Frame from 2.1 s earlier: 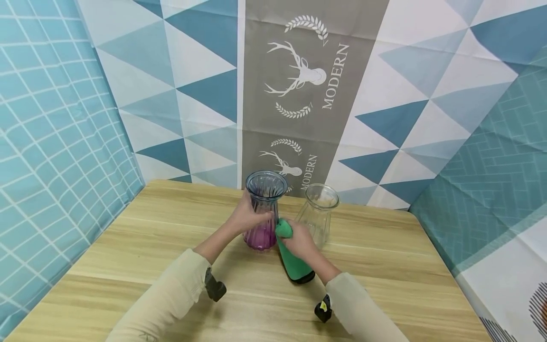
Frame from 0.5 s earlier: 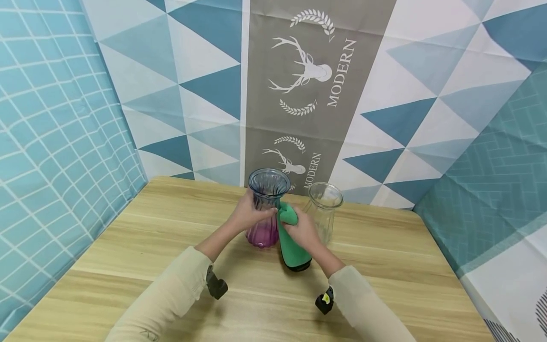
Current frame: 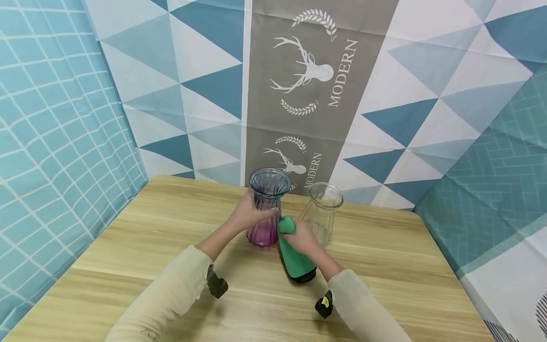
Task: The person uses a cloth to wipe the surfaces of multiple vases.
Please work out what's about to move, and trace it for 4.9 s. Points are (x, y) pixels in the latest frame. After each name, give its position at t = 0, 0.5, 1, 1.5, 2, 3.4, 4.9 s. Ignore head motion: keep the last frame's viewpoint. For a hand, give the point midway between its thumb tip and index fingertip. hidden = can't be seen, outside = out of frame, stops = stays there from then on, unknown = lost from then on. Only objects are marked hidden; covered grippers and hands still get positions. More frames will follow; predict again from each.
green cleaning cloth: (294, 253) (292, 232) (292, 228) (293, 239) (296, 251) (293, 229) (296, 256)
right hand: (278, 229) (281, 209) (281, 203) (280, 215) (280, 227) (281, 204) (279, 233)

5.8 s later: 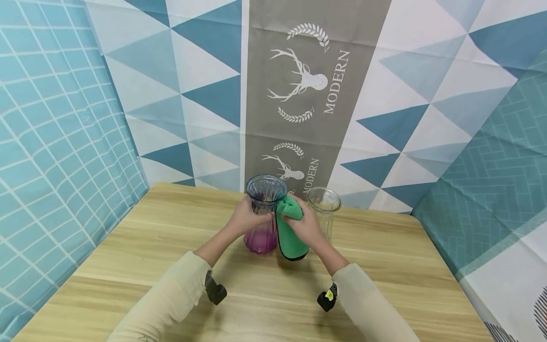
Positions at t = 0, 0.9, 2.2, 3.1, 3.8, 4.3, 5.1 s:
green cleaning cloth: (290, 231) (291, 244) (289, 243) (288, 230) (291, 247) (293, 256) (290, 243)
right hand: (280, 206) (276, 221) (277, 220) (276, 206) (276, 224) (276, 234) (277, 220)

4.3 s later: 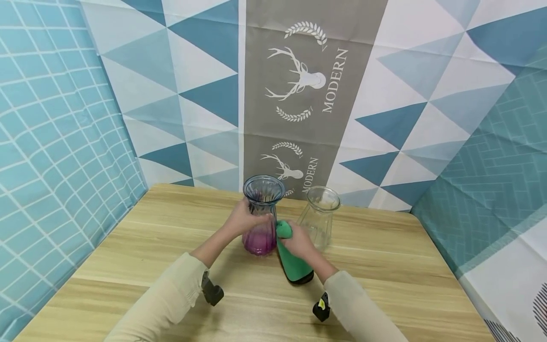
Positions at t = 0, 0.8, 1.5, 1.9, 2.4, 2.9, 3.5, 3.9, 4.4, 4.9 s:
green cleaning cloth: (292, 256) (289, 243) (288, 229) (288, 231) (289, 242) (291, 249) (290, 243) (288, 231) (287, 230) (289, 238)
right hand: (276, 233) (276, 220) (276, 203) (275, 206) (274, 220) (274, 226) (275, 219) (275, 207) (274, 206) (273, 216)

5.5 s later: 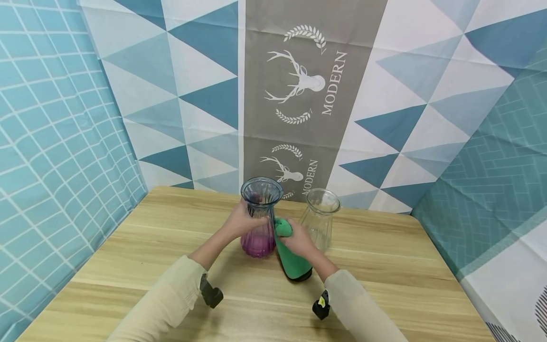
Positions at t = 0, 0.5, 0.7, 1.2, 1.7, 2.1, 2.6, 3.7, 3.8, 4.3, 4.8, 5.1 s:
green cleaning cloth: (291, 253) (290, 250) (289, 245) (288, 233) (288, 238) (290, 247) (290, 253) (286, 233) (285, 232) (286, 232) stops
right hand: (273, 230) (274, 228) (273, 222) (274, 209) (273, 214) (273, 225) (272, 230) (273, 210) (273, 208) (273, 208) (272, 209) (272, 213)

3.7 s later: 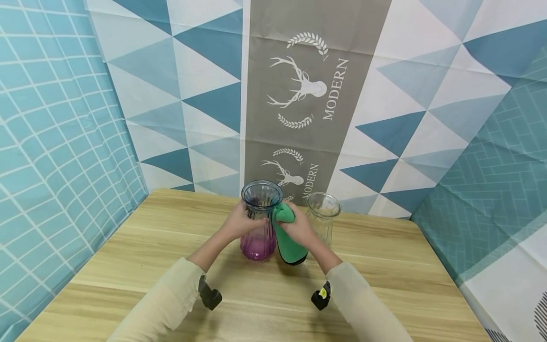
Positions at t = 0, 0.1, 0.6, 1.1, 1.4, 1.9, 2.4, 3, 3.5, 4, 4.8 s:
green cleaning cloth: (287, 236) (286, 235) (287, 235) (288, 236) (288, 239) (289, 247) (290, 252) (287, 234) (287, 237) (289, 246) (292, 254)
right hand: (274, 213) (274, 211) (274, 210) (273, 212) (273, 216) (273, 224) (274, 229) (274, 211) (273, 214) (273, 224) (275, 231)

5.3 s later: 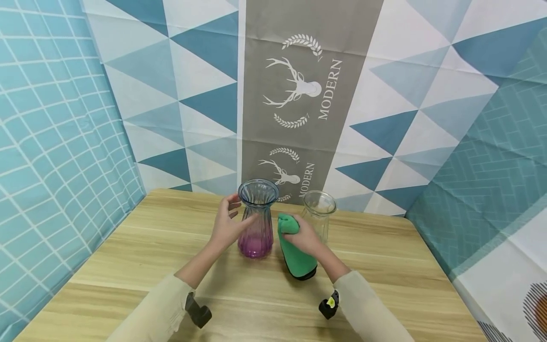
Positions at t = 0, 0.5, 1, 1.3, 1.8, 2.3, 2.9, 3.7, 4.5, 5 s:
green cleaning cloth: (295, 249) (306, 251) (318, 253) (327, 255) (343, 256) (345, 247) (339, 246) (337, 262) (333, 248) (331, 250)
left hand: (243, 206) (246, 218) (266, 228) (275, 231) (288, 228) (298, 219) (307, 216) stops
right hand: (278, 226) (287, 225) (299, 226) (306, 229) (325, 231) (335, 221) (332, 222) (324, 238) (328, 225) (324, 228)

